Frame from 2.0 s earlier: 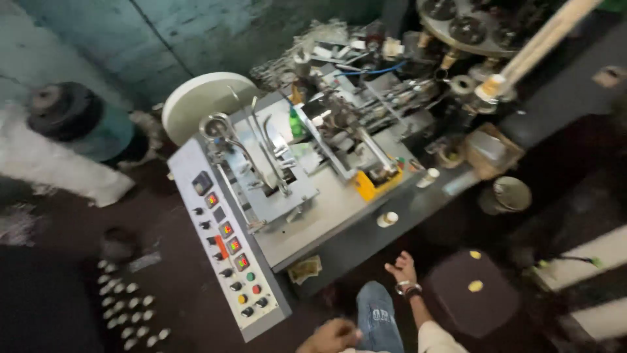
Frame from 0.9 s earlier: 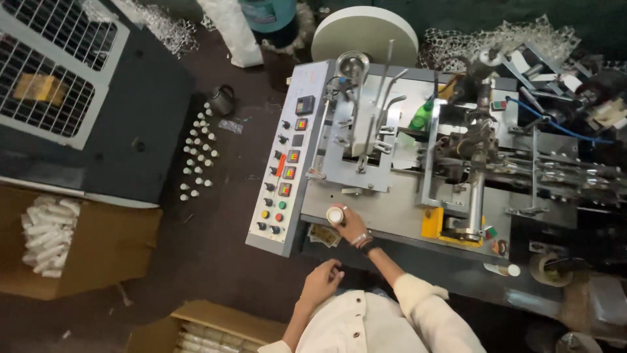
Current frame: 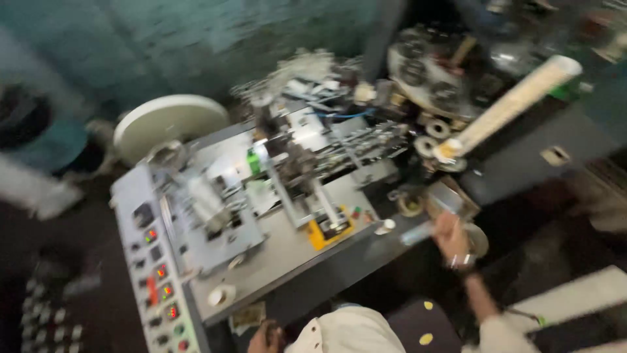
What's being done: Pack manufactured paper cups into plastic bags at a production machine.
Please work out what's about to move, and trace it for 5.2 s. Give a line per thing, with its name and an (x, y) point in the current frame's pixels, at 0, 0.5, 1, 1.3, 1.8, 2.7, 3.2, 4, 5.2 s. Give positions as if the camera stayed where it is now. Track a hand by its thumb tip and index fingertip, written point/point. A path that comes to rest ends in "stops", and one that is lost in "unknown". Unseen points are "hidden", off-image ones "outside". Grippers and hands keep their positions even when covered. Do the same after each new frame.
long paper cup stack: (514, 103) (499, 68) outside (365, 238) (313, 301) (286, 336) outside outside outside
short paper cup stack: hidden hidden hidden hidden hidden hidden (265, 281) (245, 299) (260, 283)
right hand: (433, 227)/(444, 216) (465, 106)/(474, 82) (497, 72)/(505, 53) (367, 259)/(357, 244) (331, 263)/(328, 240) (284, 316)/(282, 308) (275, 284)/(278, 263) (270, 283)/(272, 260) (273, 282)/(272, 258)

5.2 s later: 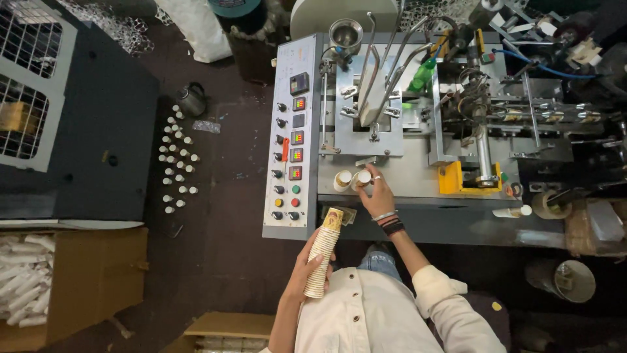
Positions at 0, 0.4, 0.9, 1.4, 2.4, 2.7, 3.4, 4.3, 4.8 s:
long paper cup stack: (323, 252) (347, 244) (340, 240) (319, 243) (328, 241) (338, 246) (370, 229) (379, 219) (388, 216)
short paper cup stack: hidden hidden (381, 208) (373, 183) (373, 184) (369, 180) stops
long paper cup stack: hidden hidden hidden hidden hidden hidden outside (610, 130) outside
left hand: (323, 256)/(320, 228) (336, 239)/(346, 235) (331, 237)/(338, 237) (312, 240)/(320, 238) (322, 240)/(331, 239) (331, 242)/(338, 240) (365, 226)/(369, 225) (375, 217)/(377, 216) (383, 213)/(386, 211)
right hand: (358, 187)/(369, 166) (363, 221)/(361, 209) (358, 225)/(364, 211) (362, 191)/(375, 174) (363, 194)/(383, 172) (376, 228)/(390, 210) (502, 190)/(524, 189) (583, 145)/outside outside

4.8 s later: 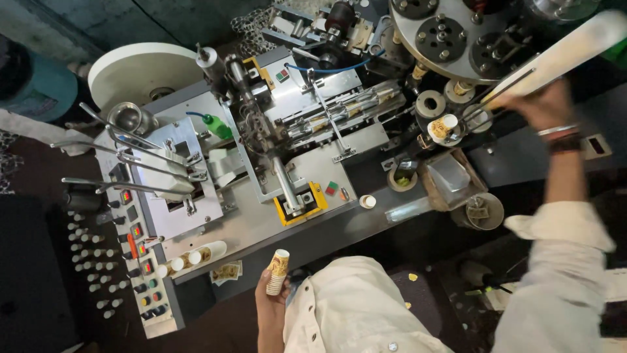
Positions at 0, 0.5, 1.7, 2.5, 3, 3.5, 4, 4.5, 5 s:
long paper cup stack: (554, 61) (371, 187) (283, 278) (237, 327) (247, 319) (249, 313) (267, 303) (245, 319) (258, 306)
short paper cup stack: hidden hidden hidden (270, 239) (259, 245) (252, 252) (252, 252) (253, 247) (226, 263)
left hand: (267, 273)/(276, 266) (265, 270)/(266, 256) (273, 332)/(256, 291) (228, 343)/(223, 313) (236, 333)/(229, 307) (237, 328)/(231, 298) (244, 332)/(241, 292) (234, 339)/(230, 301) (243, 336)/(231, 302)
right hand: (501, 103)/(516, 76) (380, 215)/(384, 189) (270, 269)/(270, 257) (264, 248)/(275, 234) (259, 252)/(263, 231) (264, 256)/(273, 234) (267, 275)/(266, 260) (262, 249)/(267, 227) (275, 278)/(274, 264)

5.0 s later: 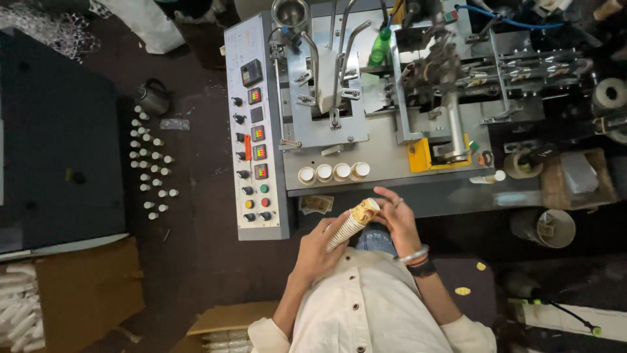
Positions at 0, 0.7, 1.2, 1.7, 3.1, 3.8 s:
long paper cup stack: (352, 226) (362, 229) (370, 224) (365, 235) (382, 218) (399, 196)
single paper cup: hidden hidden hidden (418, 205) (612, 114) hidden
left hand: (347, 245)/(346, 210) (359, 247)/(355, 211) (361, 245)/(368, 216) (363, 257)/(364, 223) (387, 234)/(370, 206) (363, 213)/(375, 207)
right hand: (383, 204)/(374, 192) (375, 225)/(377, 196) (379, 222)/(382, 196) (432, 202)/(417, 190) (594, 118)/(626, 106) (408, 196)/(407, 176)

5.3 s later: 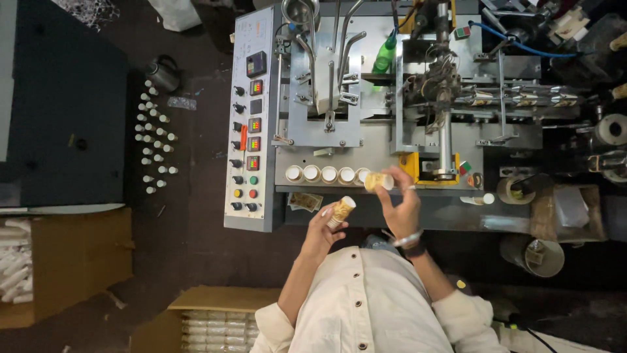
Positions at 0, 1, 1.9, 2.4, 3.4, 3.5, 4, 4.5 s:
long paper cup stack: (340, 213) (386, 230) hidden hidden hidden hidden hidden hidden
short paper cup stack: (478, 200) (478, 200) (460, 192) (400, 210) (407, 182) (391, 173) (378, 168) (378, 168)
few nested paper cups: hidden hidden hidden hidden (345, 217) (333, 222) (329, 218) (336, 217)
left hand: (332, 211)/(341, 205) (377, 225)/(381, 218) (402, 241)/(399, 219) (358, 229)/(355, 215) (332, 218)/(343, 214) (322, 221)/(333, 216) (318, 215)/(329, 211) (325, 213)/(336, 209)
right hand: (375, 188)/(386, 170) (380, 238)/(380, 220) (452, 187)/(458, 182) (385, 221)/(389, 204) (385, 191)/(396, 178) (380, 182)/(392, 172) (368, 175)/(383, 159) (384, 173)/(400, 155)

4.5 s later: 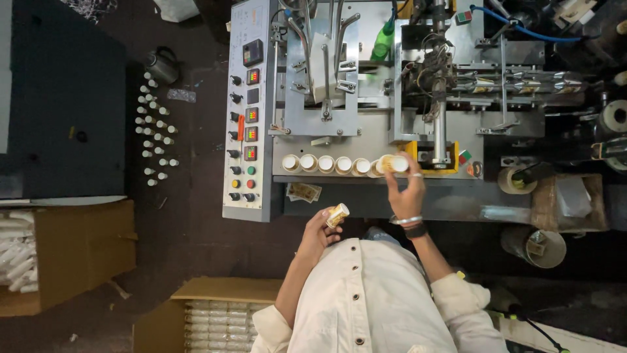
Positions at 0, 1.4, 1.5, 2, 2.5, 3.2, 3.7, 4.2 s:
short paper cup stack: (380, 168) (345, 155) stops
few nested paper cups: (337, 216) (477, 112) stops
green oil bottle: (383, 42) (383, 42) (383, 42) (349, 34) (360, 42) (341, 67) stops
clear plastic bag: (506, 213) (506, 213) (506, 213) (500, 195) (447, 204) (432, 204) (425, 205) (422, 205)
left hand: (326, 212)/(337, 208) (366, 158)/(366, 151) (353, 114)/(350, 107) (348, 47)/(331, 24) (354, 58)/(339, 32) (320, 82)/(322, 72) (322, 84)/(325, 71) (323, 87)/(325, 73)
right hand: (386, 173)/(403, 155) (457, 182)/(472, 173) (454, 192)/(467, 179) (475, 202)/(473, 201) (465, 214)/(457, 215) (453, 200)/(445, 209) (447, 202)/(439, 212) (446, 202)/(438, 209)

